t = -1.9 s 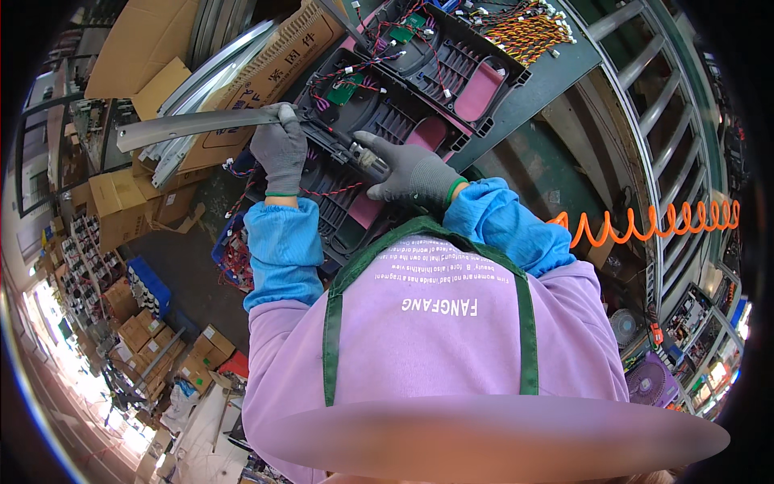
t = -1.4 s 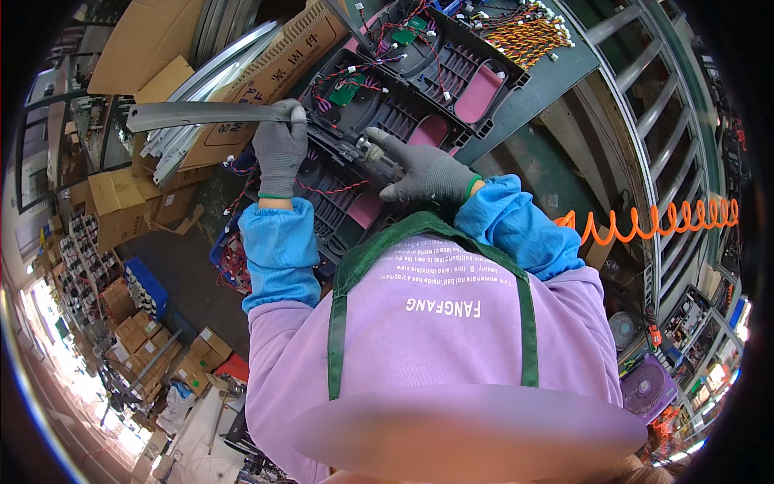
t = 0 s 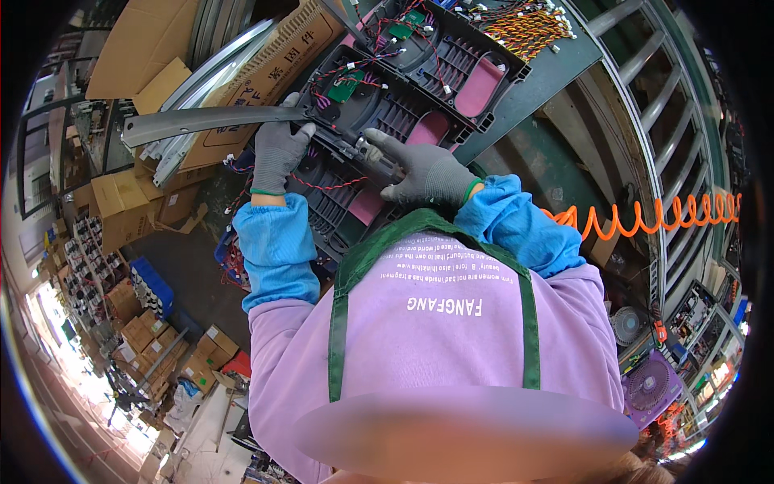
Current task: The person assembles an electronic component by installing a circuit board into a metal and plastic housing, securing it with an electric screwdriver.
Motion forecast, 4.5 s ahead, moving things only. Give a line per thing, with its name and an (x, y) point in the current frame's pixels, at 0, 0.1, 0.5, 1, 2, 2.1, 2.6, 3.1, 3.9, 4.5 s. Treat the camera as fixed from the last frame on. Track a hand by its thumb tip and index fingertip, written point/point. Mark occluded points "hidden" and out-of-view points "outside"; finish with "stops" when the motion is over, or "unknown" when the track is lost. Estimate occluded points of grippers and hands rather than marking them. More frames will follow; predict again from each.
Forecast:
silver and black power screwdriver: (375, 157) (375, 157) (377, 157) (375, 157) (413, 149) (442, 156) (543, 157) (581, 167) (574, 144) (571, 161)
long grey metal strip: (213, 117) (213, 117) (213, 122) (215, 117) (220, 101) stops
right hand: (391, 197)/(373, 133) (390, 196)/(372, 132) (392, 196)/(374, 132) (393, 196)/(372, 134) (422, 191)/(414, 126) (448, 188)/(432, 140) (574, 179)/(525, 150) (600, 185)/(568, 163) (593, 170)/(559, 132) (575, 209)/(574, 132)

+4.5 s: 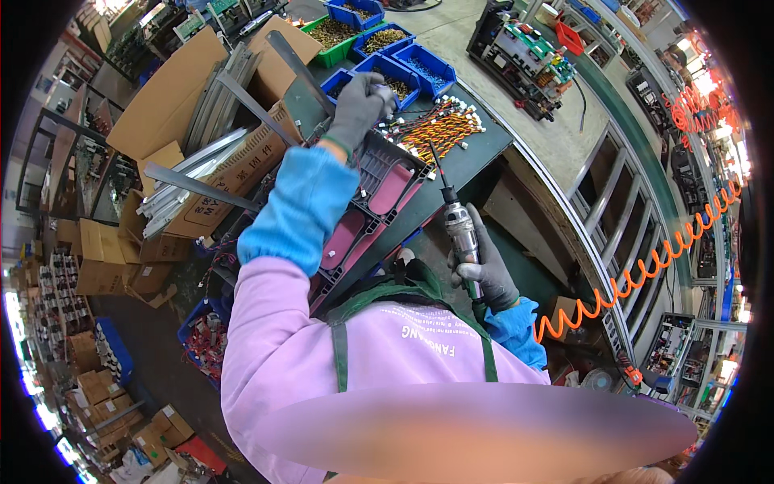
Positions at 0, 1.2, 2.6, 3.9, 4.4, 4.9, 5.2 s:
silver and black power screwdriver: (461, 232) (362, 229) (367, 224) (378, 239) (385, 247) stops
long grey metal strip: hidden hidden hidden (53, 171) (197, 156) (229, 133) (236, 137)
left hand: (386, 88)/(388, 84) (240, 209)/(260, 208) (213, 102)/(207, 104) (35, 180)/(38, 179) (195, 154)/(195, 133) (220, 128)/(223, 111) (230, 133)/(234, 118)
right hand: (463, 270)/(468, 209) (374, 274)/(361, 204) (367, 257)/(374, 202) (381, 275)/(383, 219) (391, 288)/(390, 226) (389, 286)/(389, 228) (389, 282)/(386, 222)

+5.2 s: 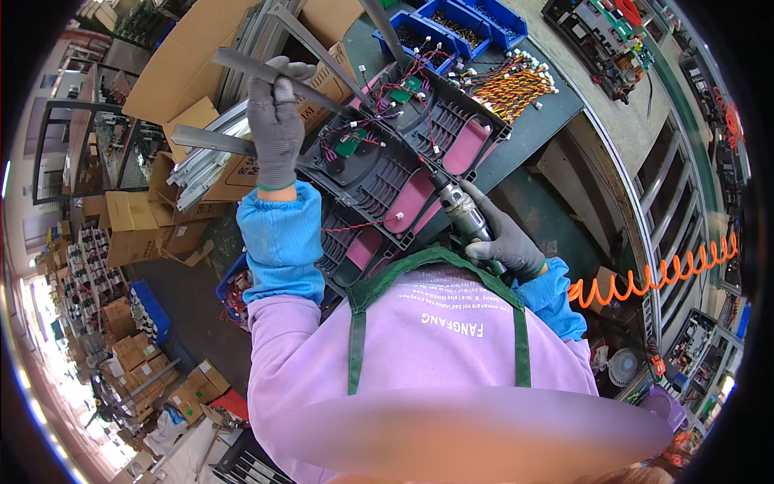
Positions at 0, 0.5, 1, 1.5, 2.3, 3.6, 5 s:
silver and black power screwdriver: (461, 211) (446, 202) (430, 189) (414, 175) (407, 171) (408, 171) (623, 267)
long grey metal strip: (290, 85) (296, 76) (294, 73) (286, 70) (278, 69) (293, 69) (358, 56)
left hand: (282, 80)/(286, 62) (331, 102)/(335, 91) (338, 109)/(340, 101) (337, 107)/(340, 100) (332, 110)/(335, 99) (340, 111)/(341, 102) (317, 103)/(282, 100)
right hand: (469, 254)/(463, 185) (452, 240)/(444, 180) (432, 220)/(432, 169) (415, 207)/(418, 153) (405, 204)/(410, 149) (409, 207)/(404, 150) (622, 269)/(624, 270)

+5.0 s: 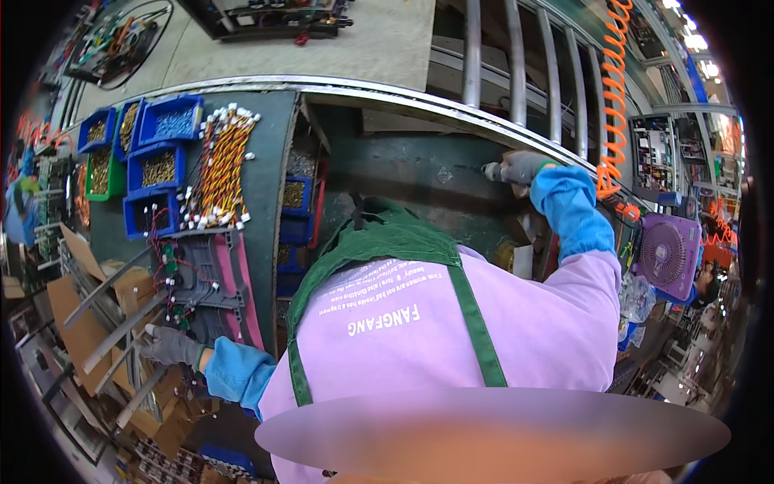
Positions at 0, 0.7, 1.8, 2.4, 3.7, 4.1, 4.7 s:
thin red and black cable with white plugs: hidden hidden hidden hidden outside (402, 47) (410, 39)
left hand: (146, 325)/(135, 340) (176, 128)/(168, 122) (214, 149)/(210, 149) (243, 141)/(233, 138) (397, 0)/outside (426, 14)/(429, 22) (428, 15)/(434, 21)
right hand: (497, 177)/(504, 171) (495, 114)/(497, 101) (402, 34)/(405, 18) (422, 38)/(425, 26) (390, 72)/(380, 56) (461, 11)/(448, 13) (446, 14)/(438, 12)

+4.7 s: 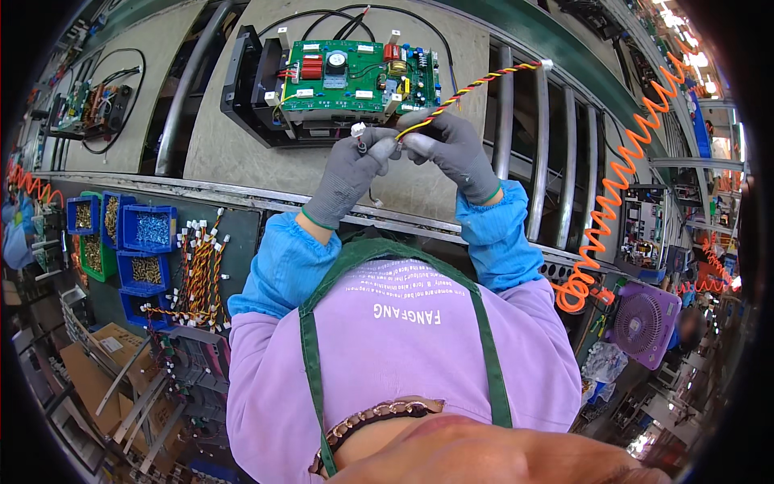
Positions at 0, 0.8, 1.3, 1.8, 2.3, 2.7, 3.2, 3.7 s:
twisted yellow and red cable with white plugs: (469, 88) (445, 50) (393, 33) (357, 93) (334, 94) stops
thin red and black cable with white plugs: (366, 175) (390, 167) (389, 165) (389, 166) (397, 165) (425, 160) (456, 143) (462, 128)
left hand: (389, 142)/(398, 142) (392, 125)/(408, 118) (394, 124)/(412, 118) (395, 129)/(410, 121) (421, 155)/(428, 134) (401, 144)/(396, 112) (419, 164)/(428, 160) (410, 145)/(428, 136)
right hand: (410, 141)/(403, 132) (417, 105)/(421, 98) (417, 104)/(427, 99) (413, 116)/(416, 108) (412, 179)/(411, 168) (444, 186)/(442, 180) (460, 169)/(454, 153) (426, 155)/(422, 146)

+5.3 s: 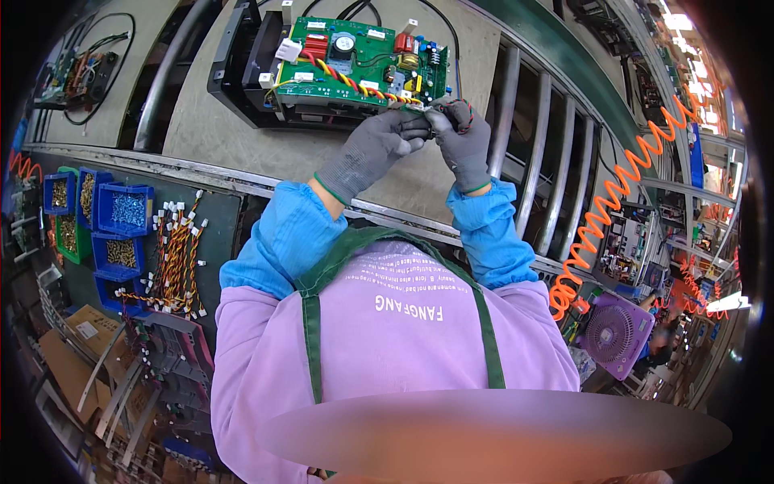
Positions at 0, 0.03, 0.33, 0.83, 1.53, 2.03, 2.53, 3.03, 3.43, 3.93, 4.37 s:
thin red and black cable with white plugs: (464, 109) (464, 110) (474, 97) (469, 102) (468, 125) (485, 112) (470, 110) (468, 112) (457, 119) (464, 112) (464, 112)
left hand: (405, 145)/(423, 120) (404, 146)/(423, 120) (407, 141)/(424, 115) (403, 141)/(418, 115) (409, 165)/(411, 158) (412, 152)/(410, 136) (396, 109)/(397, 107) (406, 126)/(408, 118) (397, 146)/(400, 130) (370, 149)/(364, 130) (375, 143)/(367, 127)
right hand: (428, 117)/(432, 107) (428, 117)/(432, 107) (440, 106)/(442, 98) (451, 119)/(451, 116) (441, 135)/(421, 142) (428, 128)/(430, 121) (420, 103)/(422, 84) (416, 103)/(414, 88) (417, 114)/(414, 94) (398, 152)/(393, 146) (387, 154)/(380, 135)

